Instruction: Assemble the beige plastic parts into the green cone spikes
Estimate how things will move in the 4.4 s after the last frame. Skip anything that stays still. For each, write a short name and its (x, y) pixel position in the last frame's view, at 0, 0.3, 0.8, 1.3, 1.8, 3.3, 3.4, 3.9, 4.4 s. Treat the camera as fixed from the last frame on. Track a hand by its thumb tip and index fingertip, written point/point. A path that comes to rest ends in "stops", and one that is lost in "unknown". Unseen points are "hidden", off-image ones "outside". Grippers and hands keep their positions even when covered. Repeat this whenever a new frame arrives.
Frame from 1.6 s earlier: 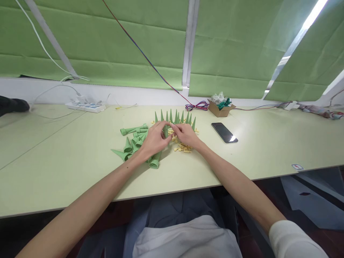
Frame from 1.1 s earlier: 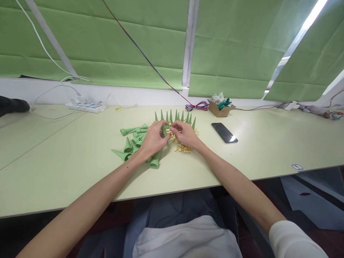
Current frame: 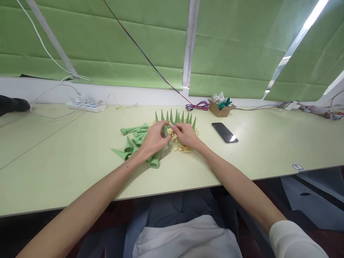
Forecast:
right hand: (171, 125)/(178, 134) (170, 128)/(172, 132) (170, 125)/(177, 135) (171, 127)/(176, 134) (170, 129)/(171, 132) (172, 126)/(178, 135) (172, 126)/(177, 135) (173, 124)/(178, 134) (172, 123)/(180, 133)

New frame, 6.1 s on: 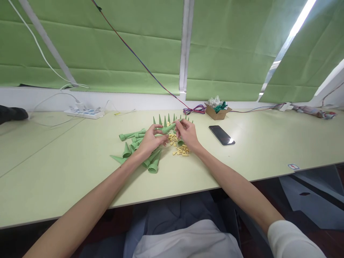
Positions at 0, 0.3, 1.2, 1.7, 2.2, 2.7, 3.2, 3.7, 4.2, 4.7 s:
green cone spike: (168, 129) (176, 128) (163, 134) (163, 134) (164, 131) (157, 129) (159, 123) stops
left hand: (170, 137)/(165, 128) (169, 140)/(170, 141) (159, 136)/(159, 140) (156, 138)/(160, 138) (155, 138)/(163, 134) (152, 130)/(153, 123) (155, 122)/(152, 120) (161, 123)/(156, 119) (164, 126)/(160, 122) (165, 126)/(160, 122)
right hand: (175, 120)/(175, 126) (179, 119)/(181, 125) (175, 125)/(174, 127) (173, 128)/(171, 128) (174, 127)/(171, 126) (178, 121)/(175, 121) (173, 130)/(169, 130) (174, 128)/(170, 130) (175, 127)/(172, 131) (174, 125)/(171, 127)

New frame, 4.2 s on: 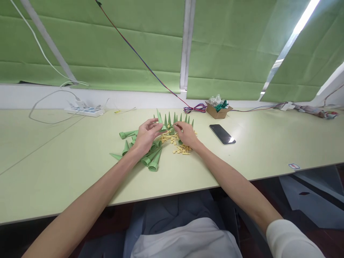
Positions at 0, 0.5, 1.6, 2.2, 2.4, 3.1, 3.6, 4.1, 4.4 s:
green cone spike: (160, 120) (161, 121) (161, 122) (161, 123) (161, 123) (161, 123) (162, 124) (161, 125) (162, 127)
left hand: (164, 124)/(160, 120) (165, 124)/(161, 121) (166, 125)/(161, 122) (165, 125)/(160, 122) (165, 126)/(160, 122) (165, 126)/(161, 122) (166, 127)/(161, 122) (168, 128)/(163, 125) (169, 128)/(165, 128)
right hand: (175, 126)/(173, 130) (175, 124)/(172, 125) (173, 122)/(171, 126) (172, 126)/(172, 125) (172, 132)/(171, 132) (171, 135)/(165, 135) (170, 136)/(165, 134) (177, 134)/(171, 133) (175, 136)/(171, 134)

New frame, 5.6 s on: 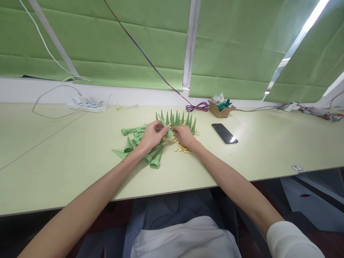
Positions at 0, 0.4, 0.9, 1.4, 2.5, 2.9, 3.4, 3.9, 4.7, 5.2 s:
left hand: (173, 127)/(164, 131) (170, 127)/(161, 131) (168, 124)/(163, 129) (168, 125)/(162, 130) (168, 124)/(160, 131) (169, 124)/(162, 132) (164, 121)/(161, 129) (164, 121)/(161, 129) (169, 123)/(167, 134) (166, 120)/(163, 135)
right hand: (177, 133)/(173, 133) (176, 130)/(172, 131) (170, 129)/(167, 128) (168, 130)/(166, 130) (168, 130)/(169, 133) (169, 130)/(170, 135) (168, 128)/(167, 132) (167, 132)/(168, 134) (170, 129)/(174, 136) (174, 121)/(175, 129)

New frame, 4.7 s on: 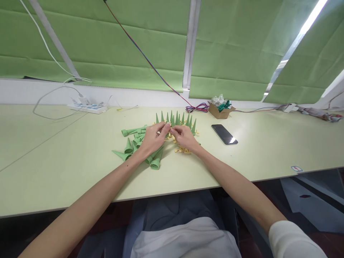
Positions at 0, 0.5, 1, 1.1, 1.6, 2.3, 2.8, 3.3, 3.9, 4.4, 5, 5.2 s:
green cone spike: (166, 131) (170, 124) (171, 129) (172, 131) (170, 126) (168, 126) (171, 130) (172, 126) (172, 126) (174, 131) (172, 123) (171, 126)
left hand: (170, 123)/(168, 134) (166, 121)/(163, 136) (173, 125)/(169, 137) (174, 127)/(169, 136) (174, 132)/(166, 133) (170, 123)/(171, 131) (176, 127)/(170, 133) (172, 129)/(171, 129) (170, 122)/(170, 137) (176, 130)/(170, 134) (174, 129)/(170, 131) (171, 121)/(171, 135)
right hand: (171, 130)/(174, 137) (175, 122)/(176, 129) (174, 123)/(176, 130) (175, 123)/(177, 130) (175, 122)/(177, 131) (174, 122)/(174, 128) (174, 123)/(179, 131) (175, 124)/(180, 133) (175, 121)/(177, 129) stops

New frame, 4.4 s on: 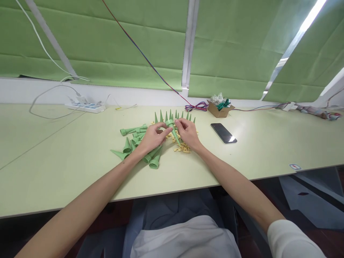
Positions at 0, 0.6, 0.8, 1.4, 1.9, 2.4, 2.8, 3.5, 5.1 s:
green cone spike: (173, 130) (170, 122) (170, 125) (170, 129) (171, 125) (173, 124) (172, 128) (171, 124) (174, 125)
left hand: (175, 129)/(169, 133) (173, 128)/(168, 130) (170, 121)/(170, 134) (175, 128)/(170, 134) (172, 129)/(170, 130) (169, 121)/(168, 134) (174, 124)/(172, 136) (175, 129)/(169, 130) (171, 126)/(168, 129)
right hand: (175, 119)/(178, 129) (175, 117)/(178, 128) (175, 119)/(176, 128) (172, 120)/(179, 131) (172, 119)/(179, 130) (176, 116)/(179, 127) (174, 119)/(179, 130) (175, 116)/(179, 129) (180, 114)/(183, 128)

